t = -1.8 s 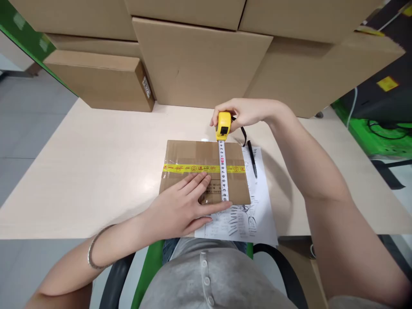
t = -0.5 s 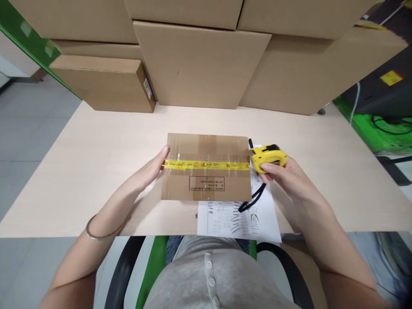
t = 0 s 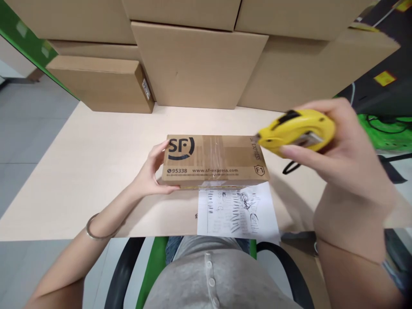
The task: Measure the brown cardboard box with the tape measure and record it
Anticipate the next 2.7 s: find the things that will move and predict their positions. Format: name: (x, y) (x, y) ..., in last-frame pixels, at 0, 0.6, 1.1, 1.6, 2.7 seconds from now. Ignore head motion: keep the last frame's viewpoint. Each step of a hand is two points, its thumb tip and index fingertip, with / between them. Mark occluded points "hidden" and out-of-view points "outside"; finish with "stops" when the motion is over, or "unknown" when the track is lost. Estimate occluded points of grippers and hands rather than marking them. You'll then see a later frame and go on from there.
small brown cardboard box with yellow tape: (214, 160) (216, 161) (213, 161) (214, 162) (202, 167)
yellow tape measure: (297, 132) (219, 143) (290, 148) (212, 139) (209, 167)
left hand: (180, 194)/(166, 142) (178, 194)/(168, 152) (178, 193)/(169, 153) (177, 193)/(160, 145) (174, 146)/(180, 143)
right hand: (274, 153)/(290, 118) (219, 157)/(208, 135) (284, 163)/(289, 138) (213, 156)/(200, 130) (227, 152)/(225, 141)

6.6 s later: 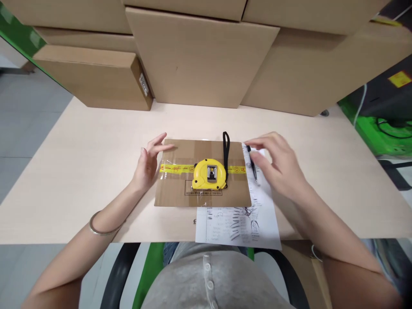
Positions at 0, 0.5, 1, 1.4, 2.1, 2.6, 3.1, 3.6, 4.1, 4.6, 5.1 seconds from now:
small brown cardboard box with yellow tape: (203, 173) (203, 173) (203, 173) (203, 173) (203, 173) (203, 173) (203, 173) (203, 173) (203, 173) (204, 170) (216, 162)
yellow tape measure: (209, 175) (182, 161) (207, 158) (267, 161) (169, 157) (249, 198) (232, 151) (227, 124) (234, 177) (266, 153) (319, 158)
left hand: (142, 144)/(171, 146) (143, 145)/(171, 148) (163, 159)/(173, 150) (164, 159)/(172, 149) (146, 151)/(171, 145) (200, 212)/(213, 175) (208, 220)/(232, 208) (211, 222)/(231, 207) (209, 232)/(230, 217) (157, 150)/(170, 154) (175, 189)/(166, 145)
right hand: (247, 152)/(243, 150) (175, 177)/(173, 153) (203, 166)/(192, 150) (258, 171)/(257, 150) (169, 166)/(166, 154) (247, 208)/(238, 199) (235, 161)/(222, 151) (228, 132)/(219, 120) (240, 186)/(221, 174) (258, 160)/(261, 158) (300, 169)/(302, 156)

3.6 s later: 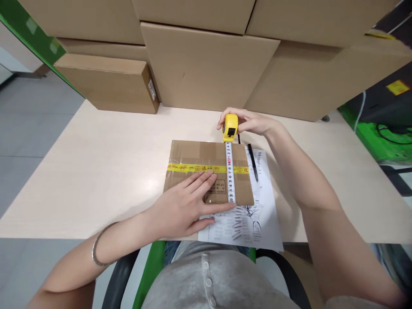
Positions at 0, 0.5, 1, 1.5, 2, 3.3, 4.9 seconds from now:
small brown cardboard box with yellow tape: (209, 171) (209, 171) (207, 171) (220, 163) (217, 172) (220, 168) (207, 175)
yellow tape measure: (230, 127) (237, 177) (267, 155) (317, 159) (177, 145) (238, 149) (204, 182)
left hand: (215, 220)/(234, 205) (214, 229)/(234, 215) (163, 150)/(175, 155) (181, 188)/(175, 145) (179, 201)/(160, 145) (178, 200)/(164, 152) (181, 149)/(187, 146)
right hand: (232, 134)/(223, 123) (243, 185)/(225, 173) (260, 161)/(263, 160) (300, 169)/(302, 157) (176, 165)/(179, 146) (237, 167)/(238, 146) (251, 168)/(261, 176)

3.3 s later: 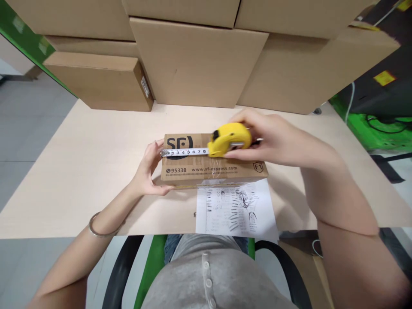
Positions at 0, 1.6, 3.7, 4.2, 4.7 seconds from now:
small brown cardboard box with yellow tape: (214, 160) (202, 169) hidden hidden (203, 168)
yellow tape measure: (230, 140) (199, 175) stops
black pen: hidden (249, 155) (292, 167) (291, 167) (265, 152)
left hand: (174, 194)/(157, 145) (174, 143)/(182, 141) unknown
right hand: (228, 156)/(229, 136) (246, 162)/(256, 169) (254, 168)/(268, 169) (254, 169)/(267, 169) (252, 157)/(266, 170)

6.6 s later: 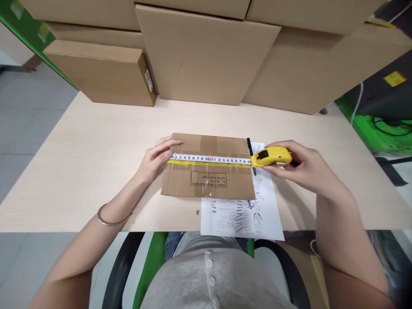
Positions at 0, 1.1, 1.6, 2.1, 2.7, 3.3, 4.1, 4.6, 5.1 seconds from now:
small brown cardboard box with yellow tape: (209, 167) (209, 167) (209, 167) (209, 167) (209, 167) (220, 155) stops
yellow tape measure: (272, 157) (243, 195) (238, 156) (235, 122) (269, 145) (331, 131) (252, 143) (301, 149) (284, 144)
left hand: (172, 152)/(179, 144) (211, 206)/(218, 179) (213, 213)/(233, 200) (215, 218)/(233, 199) (163, 144)/(173, 136) (180, 186)/(171, 132) (176, 190)/(171, 147) stops
right hand: (266, 168)/(267, 152) (250, 198)/(236, 197) unknown

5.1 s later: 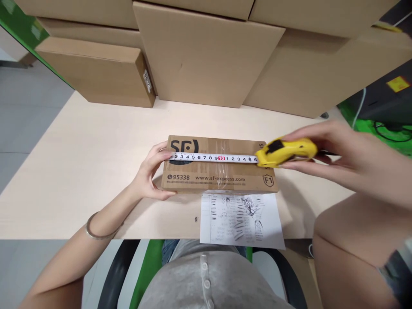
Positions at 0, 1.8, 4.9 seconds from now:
small brown cardboard box with yellow tape: (219, 164) (202, 168) (203, 169)
yellow tape measure: (286, 152) (204, 171) (204, 171)
black pen: hidden (262, 154) (252, 153)
left hand: (174, 198)/(170, 155) (169, 139)/(182, 144) (166, 141)/(175, 137)
right hand: (287, 166)/(277, 141) (258, 159)/(263, 169) (247, 158)/(262, 170)

